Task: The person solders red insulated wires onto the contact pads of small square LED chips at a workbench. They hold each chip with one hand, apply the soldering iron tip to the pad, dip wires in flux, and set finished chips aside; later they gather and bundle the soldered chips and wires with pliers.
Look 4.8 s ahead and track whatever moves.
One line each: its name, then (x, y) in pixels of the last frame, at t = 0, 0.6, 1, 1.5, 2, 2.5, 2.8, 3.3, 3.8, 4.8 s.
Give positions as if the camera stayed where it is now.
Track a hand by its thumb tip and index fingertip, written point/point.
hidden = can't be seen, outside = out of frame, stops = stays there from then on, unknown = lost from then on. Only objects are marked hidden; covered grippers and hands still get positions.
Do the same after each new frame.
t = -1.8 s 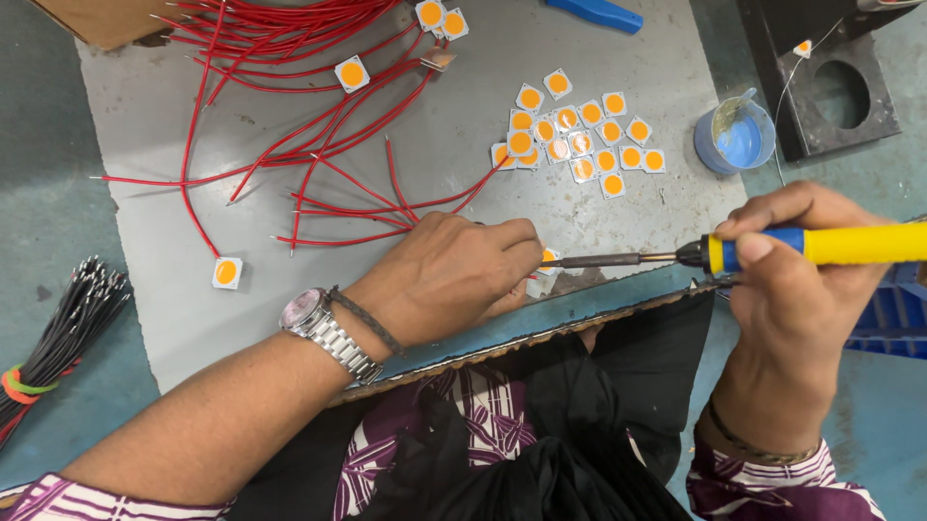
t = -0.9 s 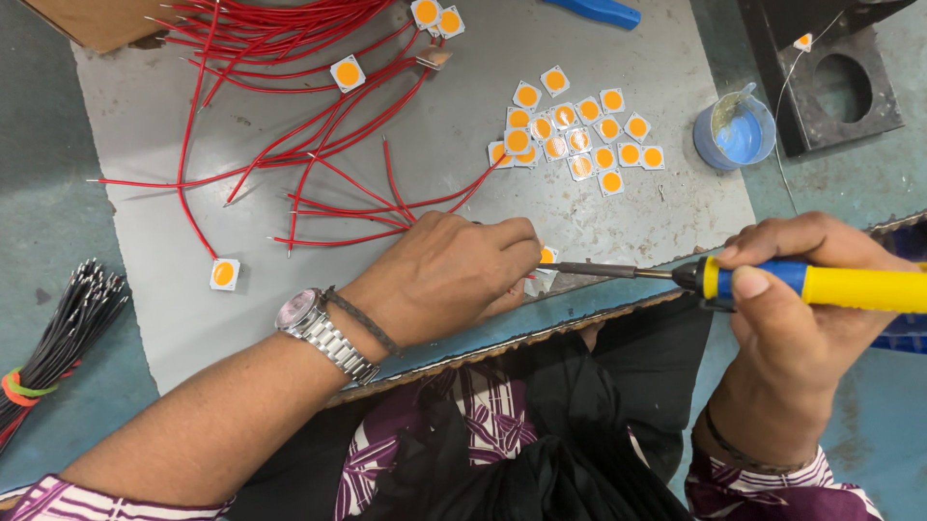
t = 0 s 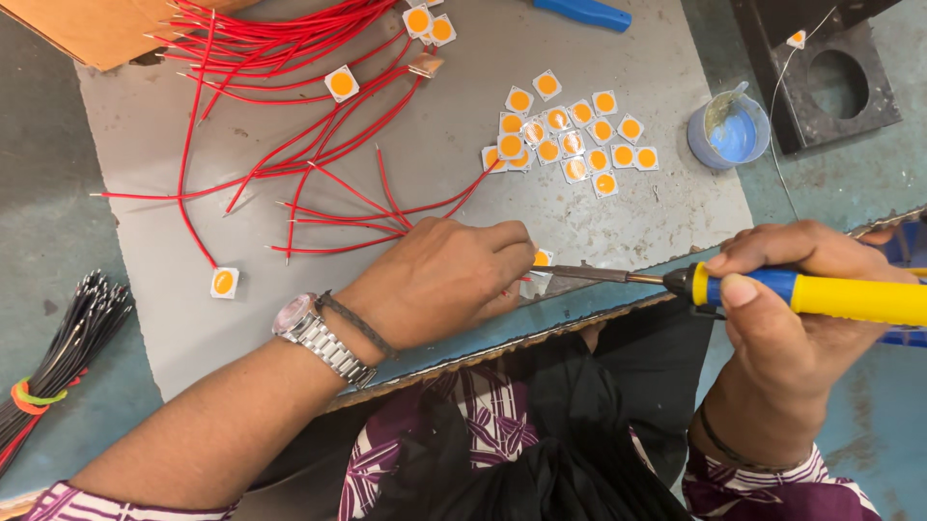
yellow and blue soldering iron: (727, 288) (745, 287) (809, 246) (631, 159) (526, 117) (607, 133) (575, 174) (608, 167) (580, 191) (752, 312)
square LED chip: (542, 260) (539, 261) (535, 261) (449, 133) (451, 104) stops
square LED chip: hidden hidden hidden hidden hidden hidden hidden (542, 222) (524, 233) (524, 237)
red insulated wire: hidden hidden hidden hidden hidden hidden (464, 179) (486, 247) (479, 262) (481, 279)
left hand: (509, 285)/(510, 267) (510, 285)/(509, 265) (509, 284)/(508, 263) (398, 160)/(400, 160) (420, 129)/(424, 115) (422, 150)/(425, 139) (451, 186)/(443, 180) (490, 256)/(488, 247) (490, 266)/(492, 247) (491, 266)/(496, 248)
right hand: (737, 277)/(738, 267) (764, 279)/(758, 270) (850, 277)/(836, 236) (585, 222)/(605, 180) (518, 183)/(493, 143) (558, 173)/(561, 158) (535, 230)/(541, 193) (550, 233)/(583, 188) (522, 253)/(554, 203) (793, 318)/(769, 303)

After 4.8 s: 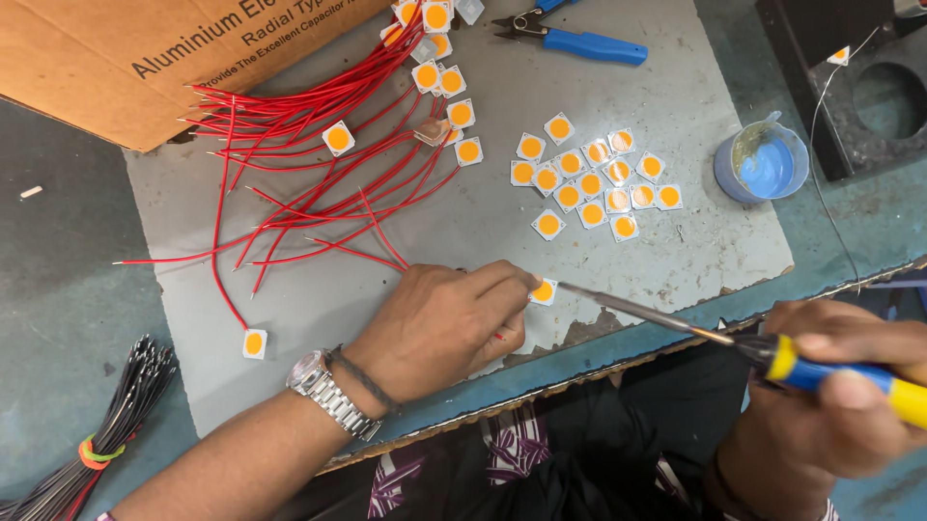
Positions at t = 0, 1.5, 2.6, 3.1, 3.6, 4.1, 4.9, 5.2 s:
yellow and blue soldering iron: (800, 368) (749, 353) (737, 343) (705, 345) (744, 343) (782, 341) (632, 225) (607, 226)
square LED chip: (543, 291) (543, 292) (543, 293) (543, 292) (542, 294) (534, 285) (496, 209) (496, 209)
square LED chip: (547, 224) (547, 224) (547, 224) (547, 224) (547, 224) (547, 224) (547, 224) (543, 273)
red insulated wire: (500, 336) (505, 334) (507, 332) (510, 328) (511, 325) (501, 313) (367, 205) (367, 205)
left hand: (510, 321)/(515, 303) (511, 324)/(522, 294) (512, 324)/(518, 299) (514, 326)/(514, 303) (514, 322)/(514, 299) (511, 307)/(509, 291) (446, 210)/(452, 197) (498, 286)/(499, 274)
right hand: (848, 380)/(820, 358) (785, 352)/(763, 329) (765, 341)/(755, 324) (723, 339)/(726, 329) (779, 329)/(764, 321) (837, 336)/(803, 334) (585, 276)/(595, 247) (551, 290)/(578, 255)

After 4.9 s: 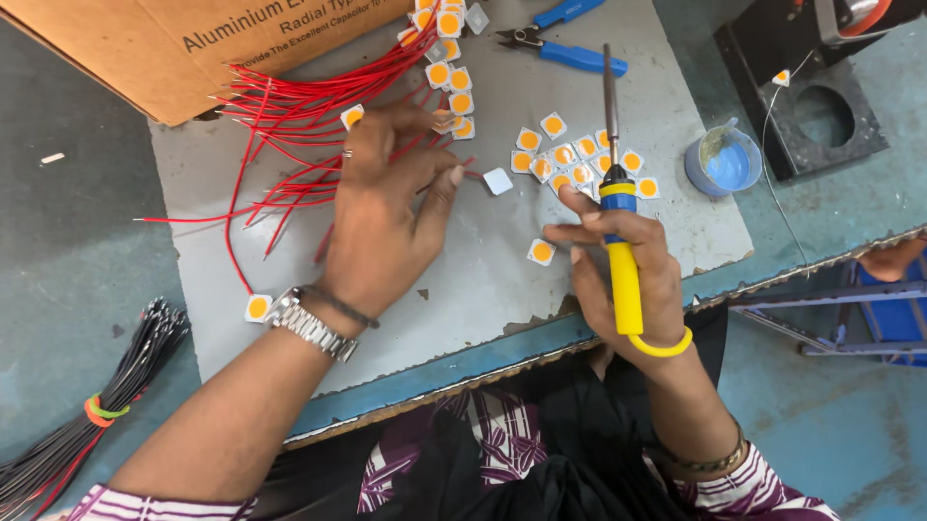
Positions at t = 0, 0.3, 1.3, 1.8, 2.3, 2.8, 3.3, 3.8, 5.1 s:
yellow and blue soldering iron: (618, 200) (601, 201) (765, 289) (697, 299) (683, 288) (701, 290) (682, 291) (730, 295) hidden
red insulated wire: hidden (495, 244) (362, 294) (362, 296) (362, 298) (363, 299) (365, 299) (364, 298) hidden
left hand: (455, 182)/(461, 170) (499, 255)/(499, 245) (507, 286)/(512, 266) (510, 290)/(518, 261) (508, 288)/(515, 263) (508, 290)/(510, 266) (511, 289)/(509, 269) (510, 291)/(509, 267) (231, 294)/(262, 267)
right hand: (576, 250)/(587, 218) (545, 265)/(571, 227) (801, 330)/(795, 281) (718, 307)/(722, 292) (696, 292)/(698, 268) (707, 292)/(713, 278) (681, 296)/(687, 277) (749, 302)/(744, 288) unknown

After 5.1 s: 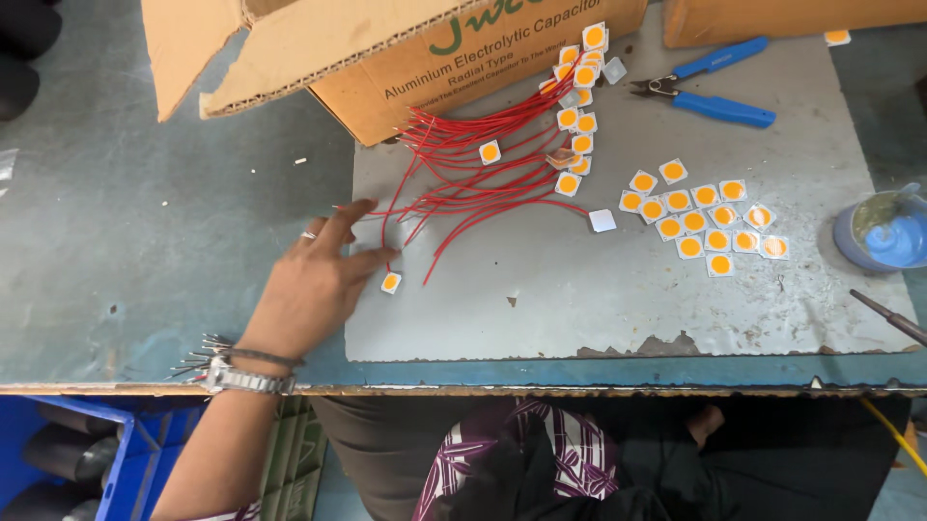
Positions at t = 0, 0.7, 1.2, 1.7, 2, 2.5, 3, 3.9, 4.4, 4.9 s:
yellow and blue soldering iron: hidden (911, 353) (921, 366) outside outside outside outside outside stops
bunch of red wires with LED chips: (490, 136) (493, 132) (499, 136) (500, 137) (513, 139) (517, 161) (462, 206) (471, 240) (487, 229) (538, 238)
red insulated wire: (490, 213) (490, 213) (490, 213) (552, 207) (473, 233) hidden hidden hidden hidden hidden
left hand: (366, 273)/(390, 257) (514, 178)/(506, 172) (461, 188)/(460, 185) (537, 207)/(540, 171) (560, 219)/(521, 98) (493, 214)/(493, 160) (461, 220)/(471, 192) (457, 296)/(457, 256) (480, 281)/(487, 240) (571, 286)/(549, 256)

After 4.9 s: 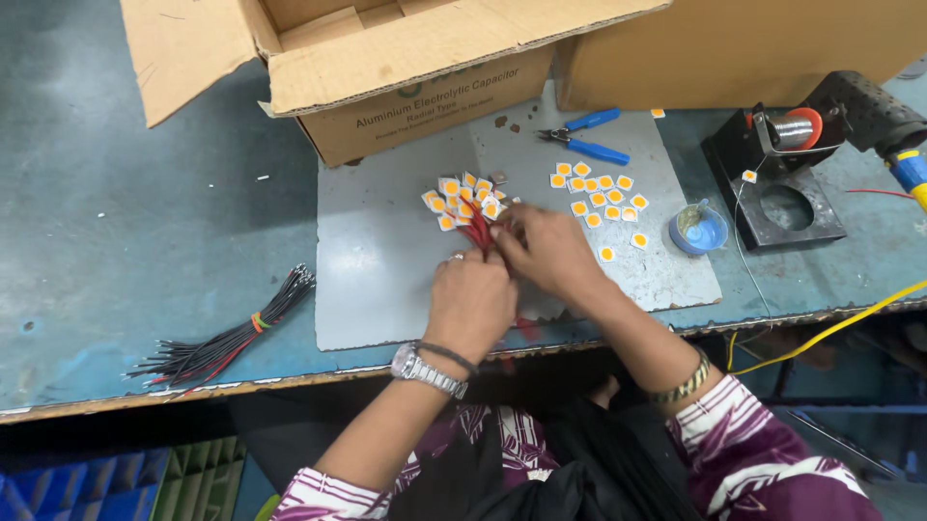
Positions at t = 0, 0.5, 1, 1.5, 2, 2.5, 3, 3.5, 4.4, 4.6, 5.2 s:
banded bundle of black wires: (243, 331) (243, 331) (243, 331) (256, 323) (341, 347) (384, 363) (402, 361) stops
bunch of red wires with LED chips: (481, 239) (458, 232) (477, 246) (482, 238) stops
left hand: (506, 279)/(487, 257) (388, 288)/(376, 267) (342, 319)/(332, 305) (277, 325)/(254, 305) (342, 347)/(346, 324) (397, 354)/(375, 349) (399, 360)/(366, 331) (400, 366)/(390, 346) (403, 365)/(384, 338) (402, 367)/(380, 342) (402, 348)/(392, 330)
right hand: (493, 233)/(505, 220) (470, 245)/(435, 198) (501, 252)/(439, 224) (509, 282)/(471, 236) (490, 316)/(457, 308) (384, 351)/(382, 317) (380, 344)/(382, 306) (379, 335)/(370, 310) (390, 335)/(382, 309) (387, 335)/(383, 310) (390, 332)/(380, 325)

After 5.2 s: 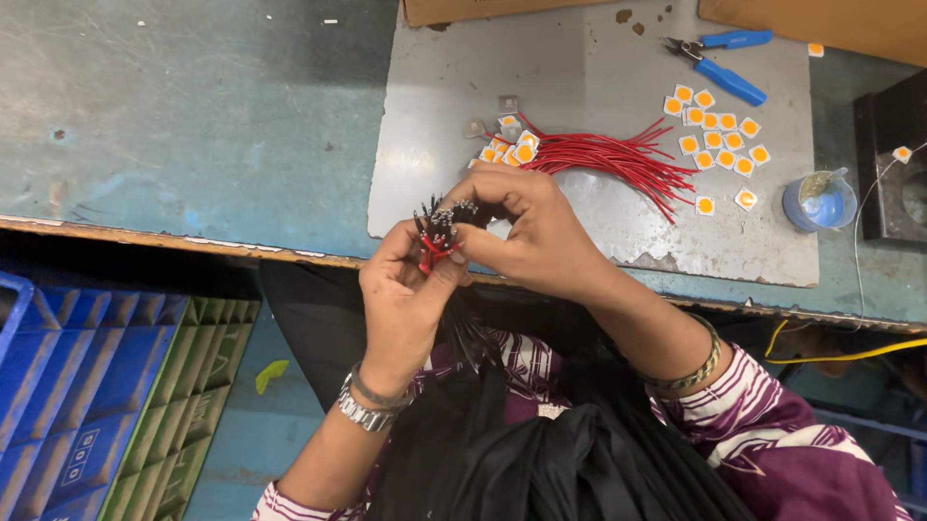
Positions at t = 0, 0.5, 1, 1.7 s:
banded bundle of black wires: (449, 275) (450, 283) (466, 283) (362, 294)
small bunch of black wires: hidden (481, 227) (505, 242) (876, 205)
left hand: (460, 254)/(452, 232) (447, 244)/(451, 234) (484, 261)/(482, 257) (401, 284)/(391, 276)
right hand: (458, 233)/(447, 223) (489, 222)/(475, 219) (502, 249)/(480, 231) outside

